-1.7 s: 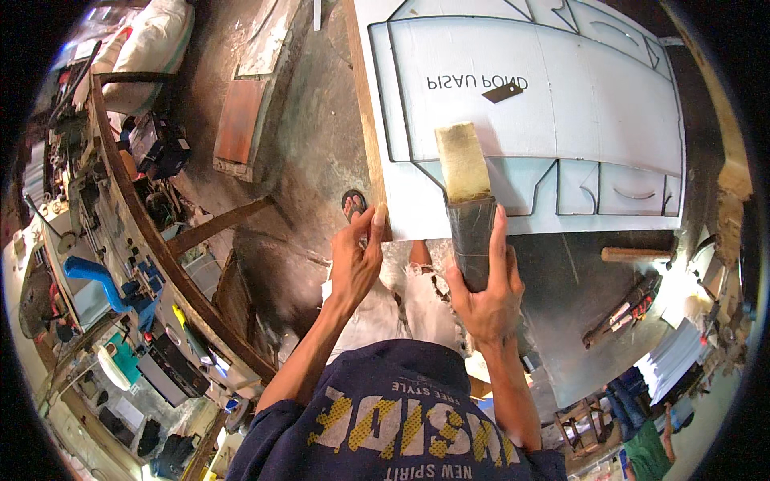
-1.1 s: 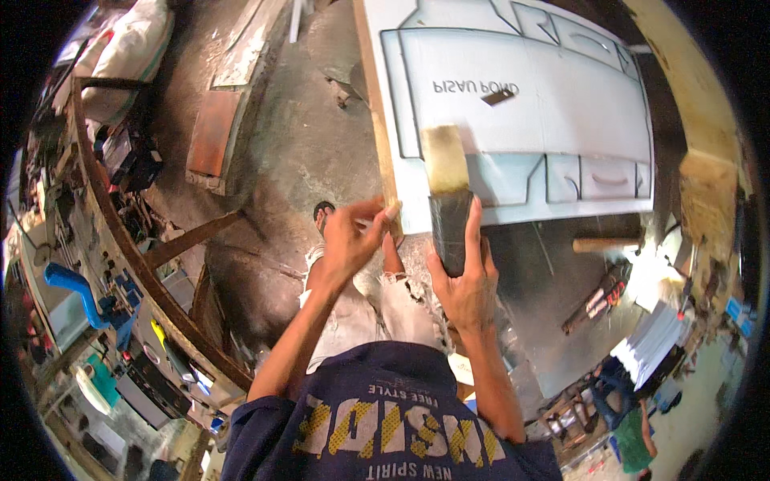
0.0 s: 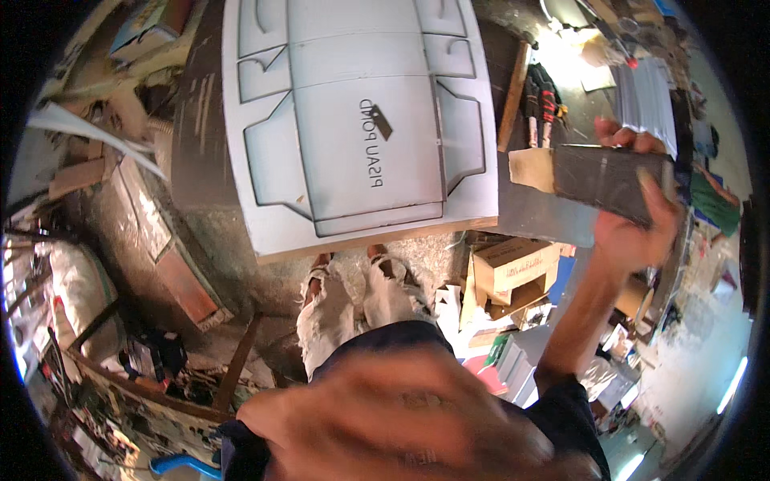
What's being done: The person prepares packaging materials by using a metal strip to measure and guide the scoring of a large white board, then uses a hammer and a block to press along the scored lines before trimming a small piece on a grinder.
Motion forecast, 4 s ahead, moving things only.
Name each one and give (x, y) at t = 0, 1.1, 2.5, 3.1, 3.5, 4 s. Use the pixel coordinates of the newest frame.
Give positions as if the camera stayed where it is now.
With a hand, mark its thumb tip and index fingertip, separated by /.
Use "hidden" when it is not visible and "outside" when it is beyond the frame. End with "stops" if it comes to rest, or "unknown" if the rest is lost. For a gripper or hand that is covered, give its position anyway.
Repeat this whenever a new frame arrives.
block wrapped in black tape: (592, 177) (501, 188) (512, 184) (508, 191) (500, 103) (549, 114)
left hand: (422, 432)/(458, 420) (199, 131)/(180, 121) stops
right hand: (646, 189)/(636, 135) (511, 206)/(519, 168) (520, 190)/(521, 155) (514, 211)/(515, 171) (561, 152)/(552, 98) (603, 138)/(571, 86)

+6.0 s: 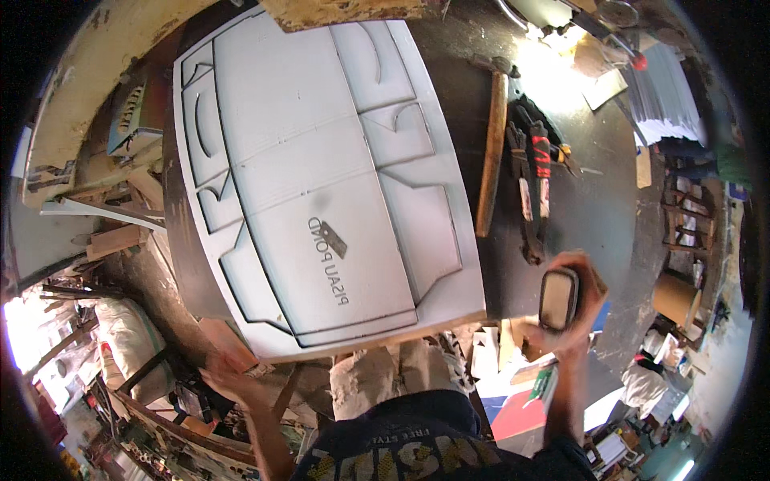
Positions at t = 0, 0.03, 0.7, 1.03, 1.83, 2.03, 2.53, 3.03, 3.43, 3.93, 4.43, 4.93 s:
large white die-cutting board: (303, 174) (303, 174) (303, 174) (303, 174) (303, 174) (303, 174) (289, 211) (288, 177) (294, 165) (289, 166) (264, 197) (257, 210)
block wrapped in black tape: (557, 301) (560, 285) (592, 251) (591, 251) (594, 245) (591, 245) (594, 237) stops
pincers with red and black handles: (532, 186) (532, 186) (532, 186) (532, 186) (532, 186) (532, 186) (532, 186) (532, 186) (551, 178) (552, 314) (175, 387) (176, 382)
left hand: (203, 353)/(206, 335) (216, 362)/(224, 342) (309, 388)/(323, 392) (350, 411)/(361, 420) (367, 407)/(354, 414) (374, 380)/(356, 363) (425, 336)/(420, 327) (396, 340)/(392, 331) (293, 356)/(279, 336) (289, 324)/(266, 312) (302, 347)/(239, 324) (317, 352)/(247, 351)
right hand: (523, 315)/(556, 274) (531, 294)/(564, 261) (568, 261)/(578, 235) (566, 259)/(578, 235) (566, 250)/(577, 229) (566, 245)/(576, 224) (566, 243)/(577, 221) (552, 204)/(569, 186) (535, 168)/(559, 150) (586, 271)/(596, 211) (283, 302)/(255, 141) (218, 294)/(207, 288)

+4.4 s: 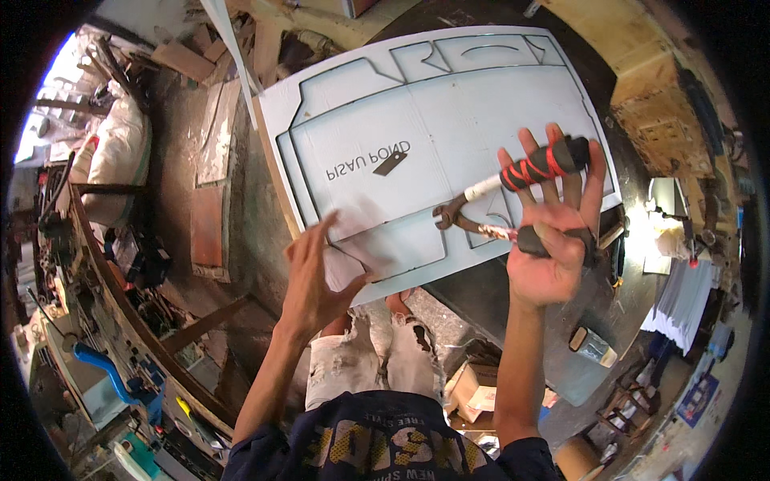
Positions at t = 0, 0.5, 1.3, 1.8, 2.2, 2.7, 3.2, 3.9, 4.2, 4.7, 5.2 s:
large white die-cutting board: (448, 142) (442, 143) (435, 144) (448, 145) (442, 146) (432, 140) (436, 139) (459, 133) (442, 132) (445, 130) (438, 134)
pincers with red and black handles: (511, 204) (441, 195) (403, 192) (343, 180) (360, 178) (292, 242) (286, 226) (320, 157) (299, 225) hidden (655, 321)
long steel rule strip: (385, 224) (385, 224) (385, 224) (396, 214) (402, 211) (373, 221) (363, 222) (404, 206) (367, 219) (372, 217) (372, 264)
left hand: (362, 279)/(329, 213) (360, 294)/(290, 243) (366, 291)/(292, 240) (364, 292)/(298, 243) (367, 289)/(295, 241) (367, 287)/(293, 240) (366, 281)/(297, 236) (368, 284)/(299, 237) (365, 278)/(298, 235) (358, 277)/(292, 229) (365, 332)/(368, 315)
right hand: (542, 229)/(589, 140) (425, 170)/(429, 157) (410, 176)/(425, 82) (305, 130)/(319, 133) (334, 145)/(340, 149) (306, 255)/(306, 167) (275, 220)/(289, 182) (289, 108)/(303, 123) (311, 192)/(312, 186) unknown

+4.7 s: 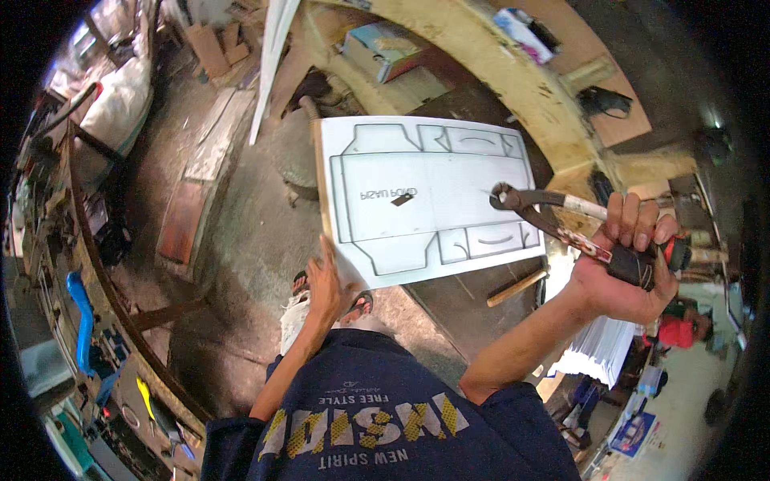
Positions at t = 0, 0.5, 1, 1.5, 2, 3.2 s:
pincers with red and black handles: (584, 228) (560, 302) hidden hidden hidden hidden
small dark metal piece with a hole: (402, 198) (402, 198) (402, 198) (449, 213) (243, 136) (168, 95)
long steel rule strip: (385, 238) (382, 269) (197, 313) (108, 293) (86, 295) hidden
left hand: (362, 280)/(326, 233) (371, 316)/(372, 305) (219, 319)/(217, 320) (119, 299)/(120, 299) (112, 291)/(97, 303) (31, 238)/(33, 250)
right hand: (663, 265)/(653, 242) (579, 295)/(580, 281) (431, 236)/(432, 210) (447, 216)/(452, 212) (251, 128)/(252, 130) (173, 100)/(174, 96)

